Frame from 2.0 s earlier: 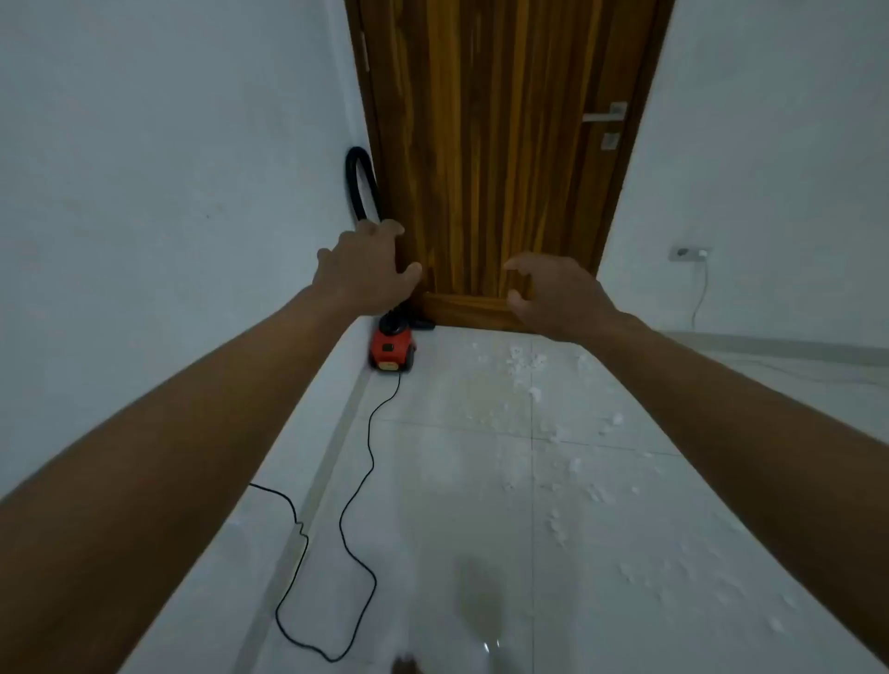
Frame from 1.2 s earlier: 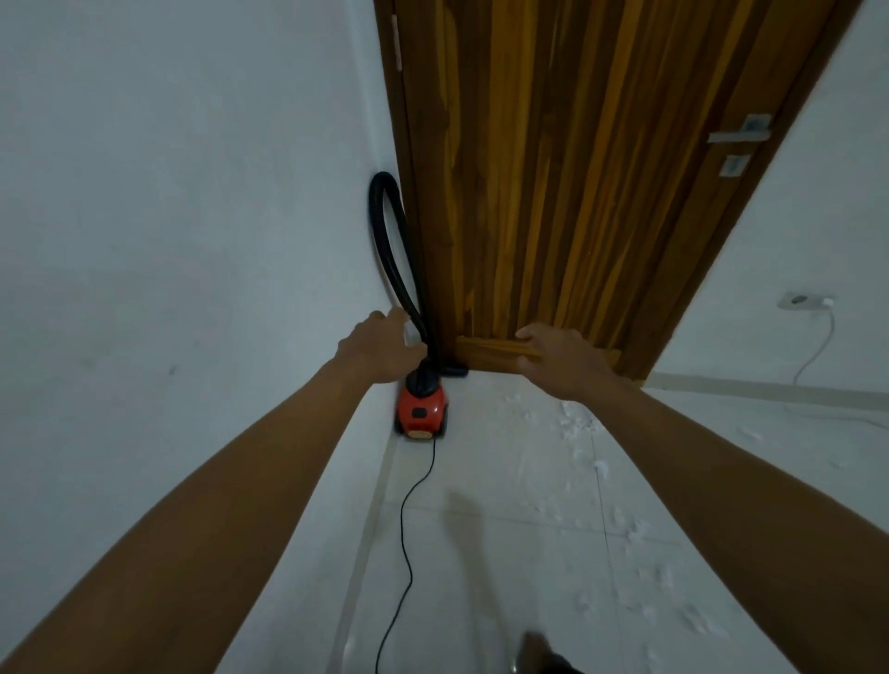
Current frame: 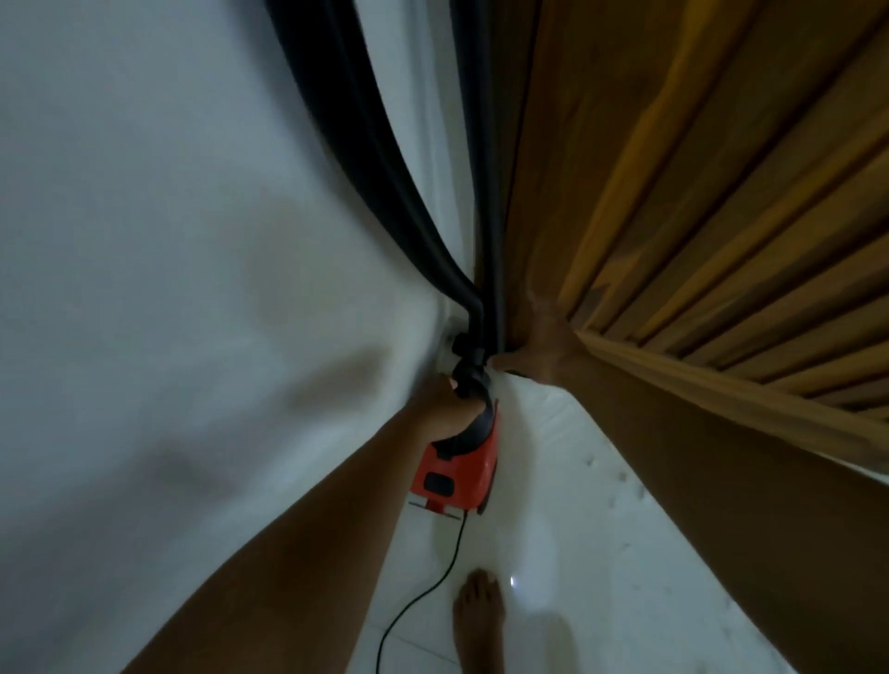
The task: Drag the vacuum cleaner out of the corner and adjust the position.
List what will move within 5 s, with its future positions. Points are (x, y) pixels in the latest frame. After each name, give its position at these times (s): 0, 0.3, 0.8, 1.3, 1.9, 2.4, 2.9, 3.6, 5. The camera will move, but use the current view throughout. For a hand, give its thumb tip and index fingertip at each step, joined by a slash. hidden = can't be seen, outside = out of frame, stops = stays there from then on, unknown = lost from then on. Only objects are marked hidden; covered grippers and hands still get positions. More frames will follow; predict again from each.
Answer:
red and black vacuum cleaner canister: (460, 449) (461, 450) (462, 457) (453, 513) outside hidden hidden hidden hidden
black vacuum wand with hose and floor nozzle: (490, 236) (490, 236) (490, 279) (545, 273) hidden hidden hidden hidden hidden
left hand: (479, 401)/(461, 392) (473, 395)/(463, 394) (479, 405)/(474, 418) (486, 470)/(474, 492) unknown
right hand: (477, 369)/(516, 302) (460, 336)/(502, 284) (454, 303)/(483, 284) (488, 321)/(515, 302) unknown

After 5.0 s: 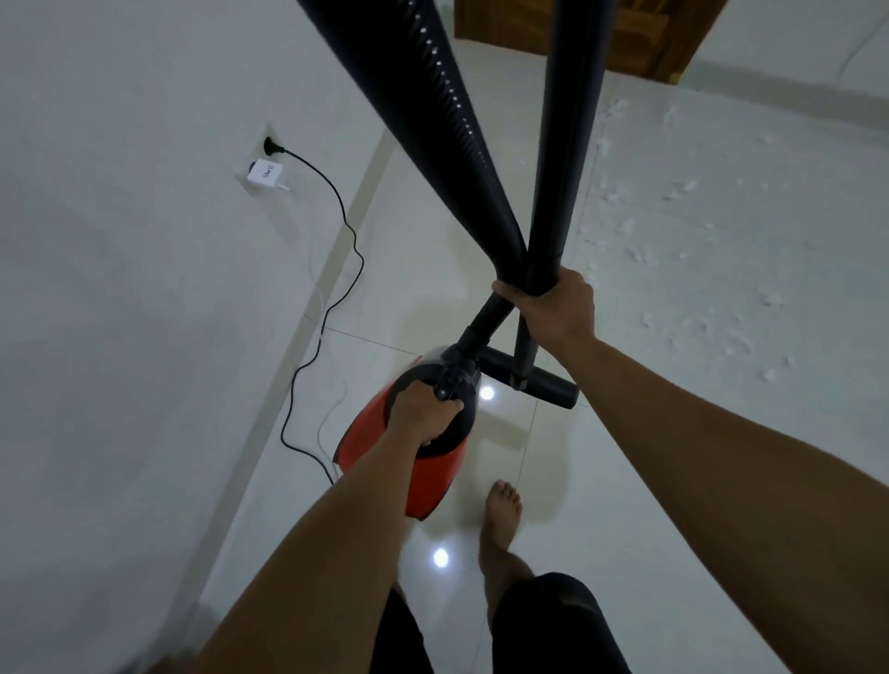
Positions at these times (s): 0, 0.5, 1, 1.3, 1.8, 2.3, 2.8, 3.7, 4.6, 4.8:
red and black vacuum cleaner canister: (420, 438) (428, 419) (440, 436) (420, 436) (402, 440) (406, 450) stops
black vacuum wand with hose and floor nozzle: (546, 250) (533, 317) (503, 350) (478, 351) (456, 352) (449, 362) (447, 362) (446, 335) (439, 283) (447, 304)
left hand: (458, 401)/(446, 414) (466, 405)/(456, 413) (461, 421)/(455, 425) (439, 423)/(432, 428) (421, 422)/(413, 429) (386, 479)/(388, 425) (381, 473)/(387, 426) (440, 354)/(437, 333) (446, 370)/(440, 353) (424, 393)/(424, 366)
right hand: (495, 281)/(523, 281) (498, 326)/(521, 325) (480, 357)/(495, 353) (455, 361)/(470, 356) (432, 361)/(448, 357) (424, 368)/(440, 367) (423, 366)/(440, 363) (425, 364)/(436, 363) (416, 272)/(429, 253) (428, 301)/(428, 278)

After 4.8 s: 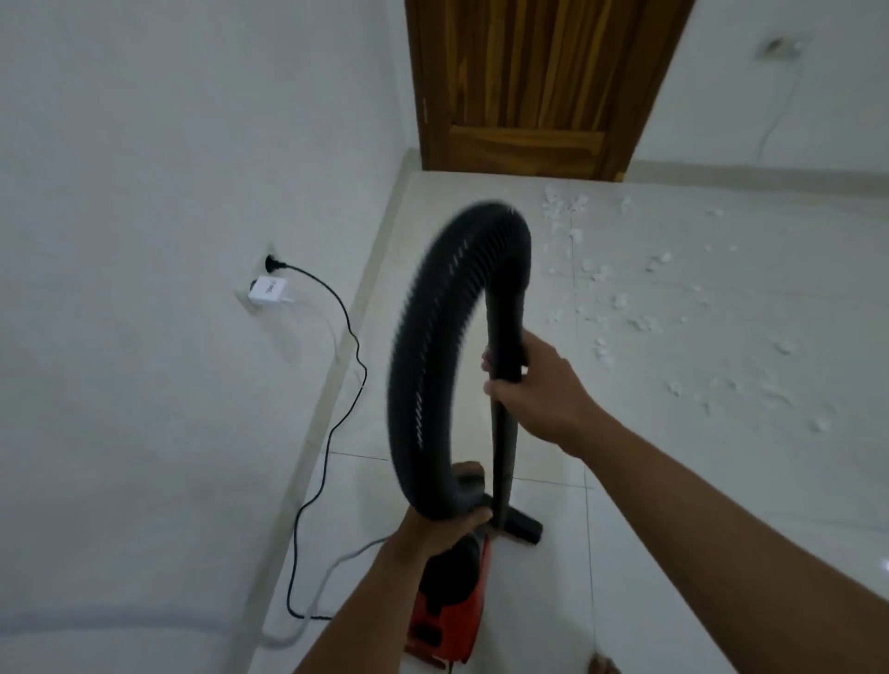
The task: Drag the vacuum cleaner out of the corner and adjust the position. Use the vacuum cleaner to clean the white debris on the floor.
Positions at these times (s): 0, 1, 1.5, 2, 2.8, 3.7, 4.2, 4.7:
black vacuum wand with hose and floor nozzle: (506, 389) (608, 384) (617, 380) (586, 382) (523, 398) (530, 462) (532, 472) (541, 547)
left hand: (491, 509)/(479, 473) (631, 388)/(621, 407) (621, 401)/(599, 407) (580, 401)/(571, 404) (530, 422)/(521, 414) (540, 478)/(511, 455) (535, 496)/(512, 464) (545, 565)/(520, 534)
right hand: (493, 385)/(488, 358) (718, 442)/(682, 431) (678, 485)/(646, 432) (630, 482)/(609, 434) (524, 463)/(525, 435) (534, 539)/(535, 506) (541, 573)/(539, 530) (562, 661)/(550, 615)

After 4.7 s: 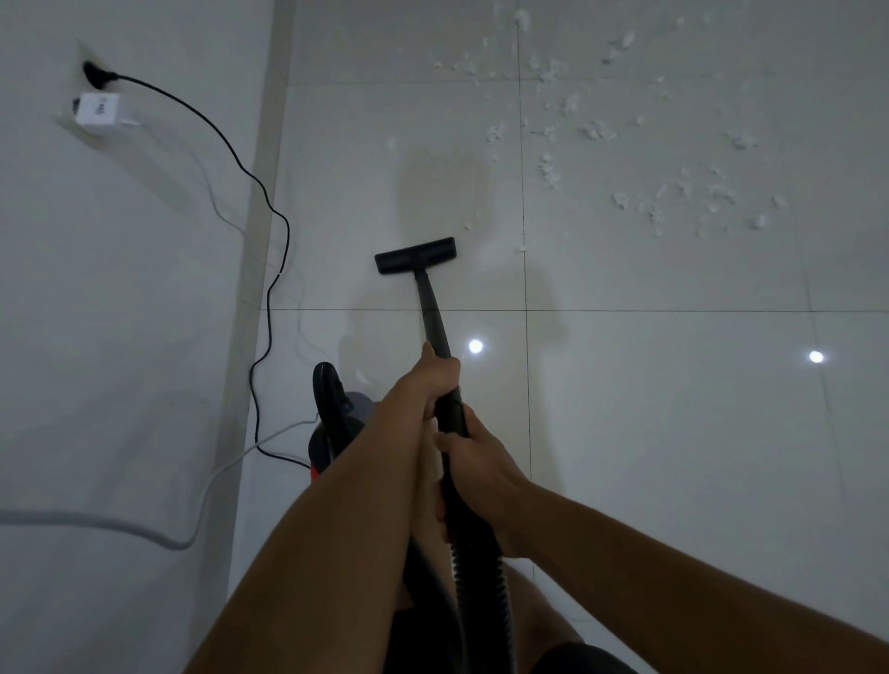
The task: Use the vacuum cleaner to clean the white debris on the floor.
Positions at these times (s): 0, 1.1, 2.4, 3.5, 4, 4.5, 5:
black vacuum wand with hose and floor nozzle: (440, 350) (439, 347) (418, 293) (407, 248) (409, 240) (394, 187) (395, 147)
left hand: (453, 368)/(435, 348) (452, 365)/(425, 339) (432, 319)/(410, 294) (422, 272)/(401, 249) (423, 263)/(401, 241) (411, 215)/(391, 199) (410, 179)/(391, 164)
right hand: (439, 432)/(438, 401) (437, 437)/(449, 406) (413, 381)/(427, 353) (391, 336)/(416, 298) (399, 321)/(419, 286) (381, 262)/(403, 236) (383, 209)/(403, 192)

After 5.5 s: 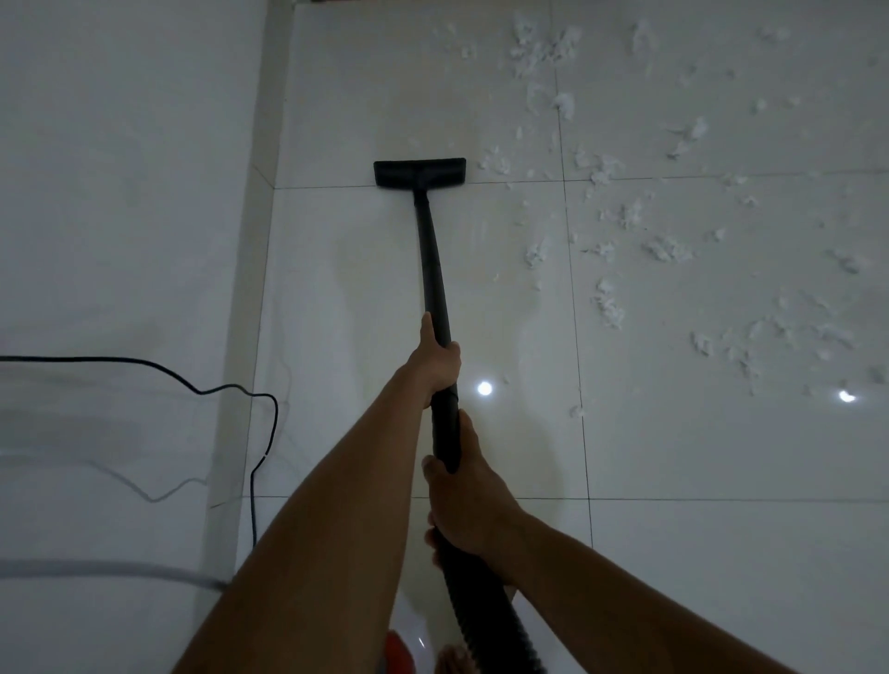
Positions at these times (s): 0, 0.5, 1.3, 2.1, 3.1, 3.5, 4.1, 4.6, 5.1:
black vacuum wand with hose and floor nozzle: (438, 317) (439, 310) (405, 222) (403, 236) (393, 217) (387, 191) (393, 157) (404, 112) (396, 64)
left hand: (455, 345)/(425, 313) (459, 346)/(426, 313) (426, 262)/(400, 235) (425, 273)/(398, 243) (414, 247)/(387, 226) (407, 223)/(383, 205) (416, 201)/(392, 182) (423, 157)/(400, 140) (412, 109)/(392, 94)
right hand: (425, 456)/(454, 401) (432, 462)/(459, 396) (384, 333)/(412, 288) (388, 348)/(416, 304) (370, 315)/(405, 277) (369, 269)/(401, 241) (366, 239)/(396, 208) (385, 194)/(408, 167) (378, 143)/(403, 120)

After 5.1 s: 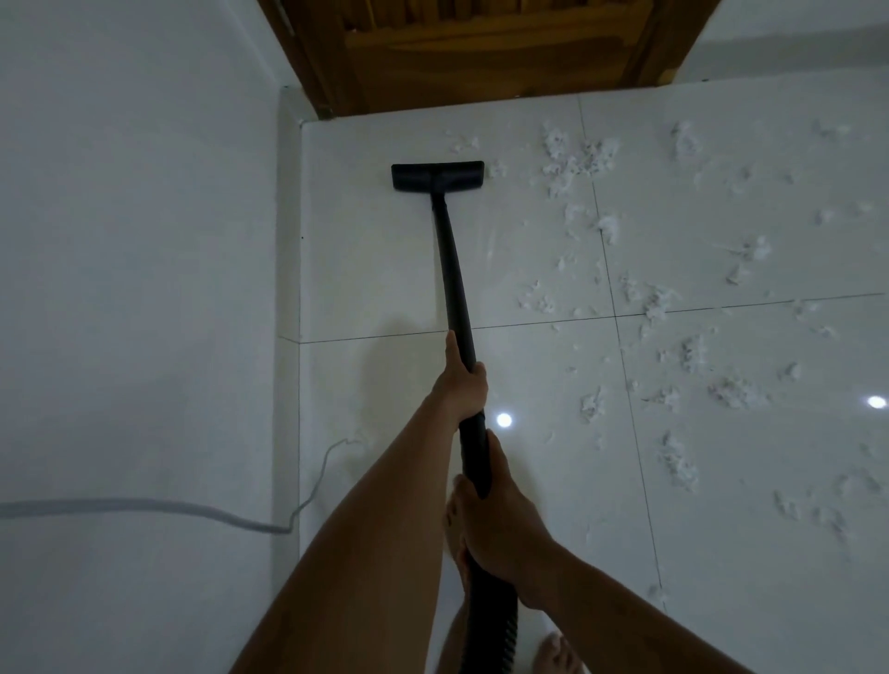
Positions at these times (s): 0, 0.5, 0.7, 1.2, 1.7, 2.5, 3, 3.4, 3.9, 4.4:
black vacuum wand with hose and floor nozzle: (460, 327) (464, 342) (469, 366) (455, 311) (451, 271) (437, 258) (436, 203) (435, 197) (445, 262) (470, 355)
left hand: (479, 363)/(448, 331) (483, 374)/(451, 339) (489, 396)/(455, 361) (474, 342)/(444, 309) (467, 304)/(439, 274) (461, 298)/(427, 268) (457, 242)/(426, 216) (456, 237)/(427, 212) (467, 301)/(435, 271) (489, 384)/(452, 344)
right hand: (461, 474)/(482, 418) (468, 492)/(487, 435) (474, 524)/(495, 459) (456, 446)/(473, 392) (450, 393)/(468, 346) (441, 391)/(460, 332) (434, 315)/(458, 266) (436, 306)/(459, 263) (449, 392)/(466, 341) (480, 511)/(491, 447)

